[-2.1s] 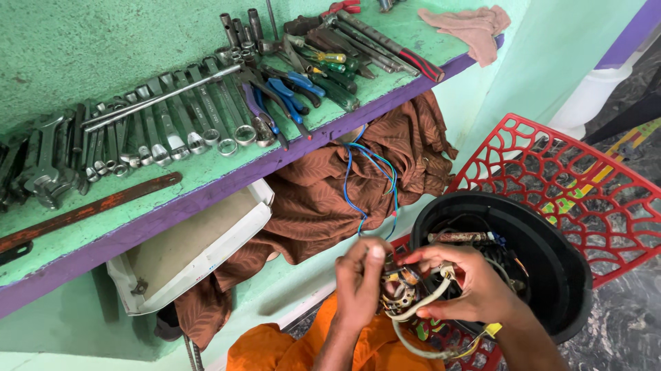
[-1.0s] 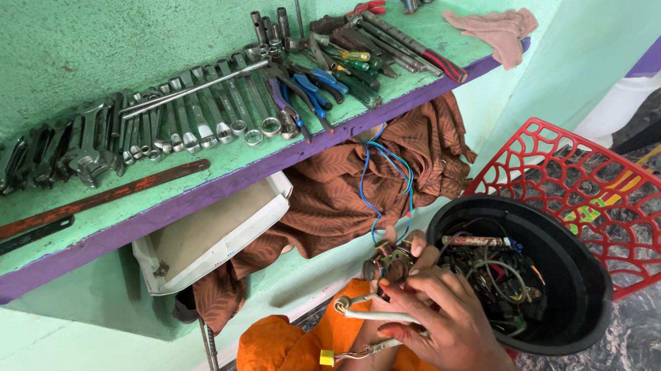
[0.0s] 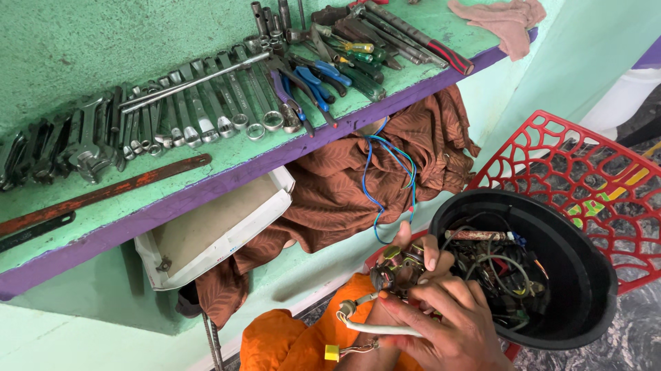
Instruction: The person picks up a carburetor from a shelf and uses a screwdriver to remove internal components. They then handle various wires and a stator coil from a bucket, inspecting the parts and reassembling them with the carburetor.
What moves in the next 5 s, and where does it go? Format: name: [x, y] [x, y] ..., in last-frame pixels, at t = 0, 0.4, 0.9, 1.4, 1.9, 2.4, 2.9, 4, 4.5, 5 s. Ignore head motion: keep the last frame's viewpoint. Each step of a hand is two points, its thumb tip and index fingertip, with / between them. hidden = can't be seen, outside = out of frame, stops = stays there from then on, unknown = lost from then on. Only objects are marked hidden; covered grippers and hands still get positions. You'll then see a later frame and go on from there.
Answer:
stator coil with white cable and yellow connector: [400, 270] [397, 255] [399, 252] [408, 256] [400, 257] [385, 246] [416, 261] [426, 271] [437, 244] [416, 243]
left hand: [404, 227]/[427, 268] [369, 216]/[401, 235] [373, 228]/[388, 233] [434, 260]/[402, 247] [371, 226]/[380, 241] [350, 224]/[367, 233] [378, 247]/[396, 247] [405, 249]/[401, 227] [429, 264]/[421, 243] [426, 256]/[376, 226]
right hand: [387, 338]/[385, 298] [464, 269]/[453, 262] [460, 231]/[444, 244] [441, 244]/[429, 237] [415, 248]/[405, 246] [471, 269]/[471, 262] [464, 250]/[427, 232] [453, 232]/[431, 245] [471, 218]/[448, 223] [452, 228]/[429, 224]

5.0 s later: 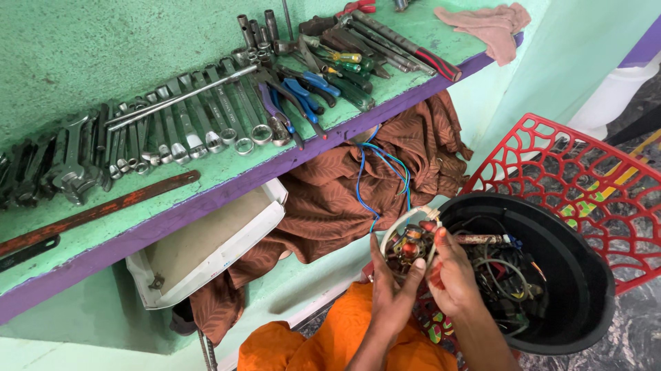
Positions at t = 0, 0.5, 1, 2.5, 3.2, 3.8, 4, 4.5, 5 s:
stator coil with white cable and yellow connector: [411, 248] [405, 246] [405, 239] [484, 60] [481, 14] [490, 72] [509, 107] [568, 177] [546, 230]
pale pink rag: [491, 27] [491, 27] [491, 27] [491, 27] [491, 27] [467, 85] [492, 140] [505, 145] [553, 111]
left hand: [421, 263]/[370, 233] [404, 252]/[396, 236] [392, 238]/[388, 225] [455, 223]/[436, 210] [454, 234]/[432, 220] [479, 117]/[450, 99] [494, 124]/[488, 113] [494, 147]/[506, 136] [543, 115]/[559, 96]
right hand: [446, 232]/[423, 229] [423, 236]/[420, 225] [437, 255]/[452, 240] [516, 37]/[509, 38] outside [516, 52]/[503, 65] [534, 83]/[522, 93] [604, 167]/[582, 171] [578, 223]/[564, 221]

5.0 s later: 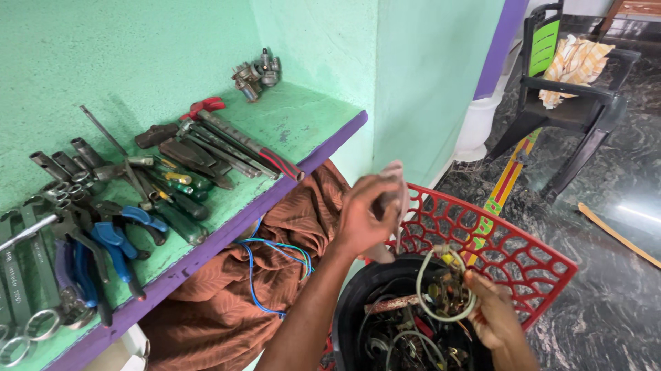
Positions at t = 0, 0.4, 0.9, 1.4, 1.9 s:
stator coil with white cable and yellow connector: [448, 290] [443, 326] [435, 315] [322, 122] [289, 88]
pale pink rag: [393, 206] [414, 196] [425, 217] [391, 226] hidden
left hand: [391, 204]/[397, 184] [430, 163]/[430, 158] [412, 196]/[412, 184] [351, 274]/[343, 254] [310, 169]/[271, 125]
right hand: [472, 276]/[461, 275] [468, 306]/[455, 309] [463, 298]/[450, 300] [333, 97]/[331, 101] [296, 69]/[297, 74]

